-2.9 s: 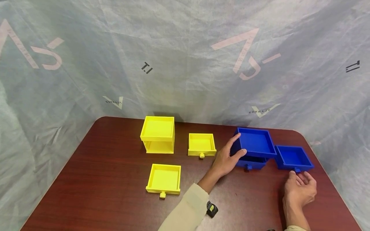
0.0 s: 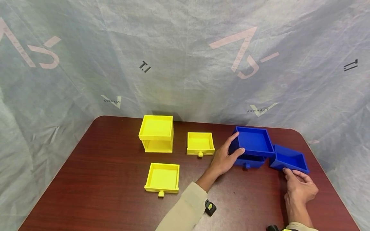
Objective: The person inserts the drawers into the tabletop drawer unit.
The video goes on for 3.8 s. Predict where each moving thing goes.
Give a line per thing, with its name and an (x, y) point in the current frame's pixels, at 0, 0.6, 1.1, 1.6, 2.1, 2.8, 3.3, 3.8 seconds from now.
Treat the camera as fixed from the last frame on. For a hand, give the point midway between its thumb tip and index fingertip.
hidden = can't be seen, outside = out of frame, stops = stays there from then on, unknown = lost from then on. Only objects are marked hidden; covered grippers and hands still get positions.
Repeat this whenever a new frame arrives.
blue plastic drawer: (289, 160) (290, 160) (290, 160) (288, 159) (286, 161) (287, 163) (288, 167) (286, 169)
right hand: (289, 170) (290, 170) (289, 170) (288, 170) (286, 171) (287, 175) (290, 180) (288, 182)

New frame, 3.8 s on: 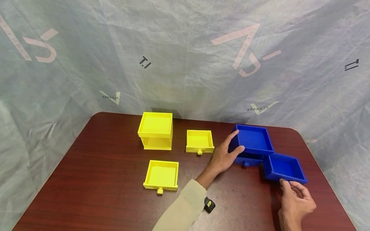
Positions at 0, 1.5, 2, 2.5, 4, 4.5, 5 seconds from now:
blue plastic drawer: (285, 168) (286, 171) (287, 172) (283, 171) (273, 168) (270, 168) (265, 167)
right hand: (287, 181) (289, 185) (290, 186) (285, 185) (275, 183) (271, 182) (268, 181)

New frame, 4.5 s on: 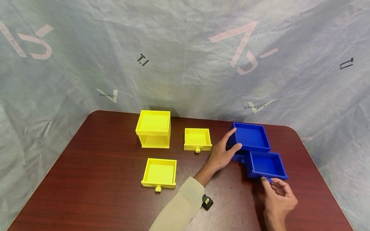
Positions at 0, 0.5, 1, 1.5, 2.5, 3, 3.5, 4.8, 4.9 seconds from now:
blue plastic drawer: (267, 166) (262, 165) (259, 165) (256, 165) (251, 165) stops
right hand: (268, 179) (264, 178) (260, 179) (258, 180) (252, 178) stops

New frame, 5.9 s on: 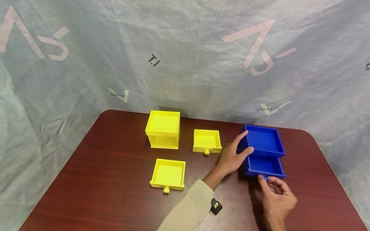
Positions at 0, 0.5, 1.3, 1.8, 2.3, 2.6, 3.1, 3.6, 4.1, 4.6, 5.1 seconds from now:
right hand: (265, 177) (264, 176) (264, 173) (264, 172) (264, 171) (263, 171) (263, 170) (263, 168) (262, 166) stops

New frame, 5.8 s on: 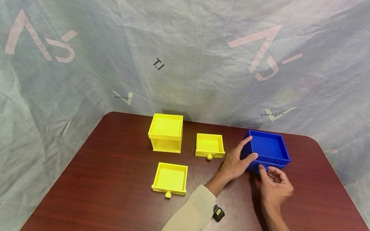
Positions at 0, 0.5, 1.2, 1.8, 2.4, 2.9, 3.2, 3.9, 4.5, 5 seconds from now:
left hand: (255, 144) (255, 145) (254, 145) (250, 137) (186, 120) (155, 119) (152, 121) (153, 124) stops
right hand: (265, 168) (265, 166) (266, 166) (265, 166) (266, 166) (265, 166) (266, 167) (274, 167) (265, 171) (229, 179)

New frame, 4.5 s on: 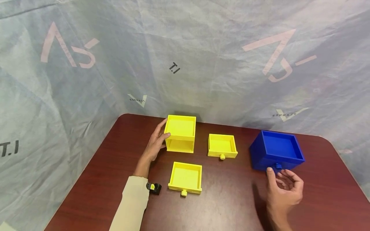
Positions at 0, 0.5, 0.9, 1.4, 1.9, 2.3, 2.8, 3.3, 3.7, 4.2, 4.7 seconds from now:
right hand: (279, 170) (243, 178) (222, 188) (195, 196) (185, 197) (182, 194) (182, 193) (182, 193) (183, 192) (182, 191) (182, 188)

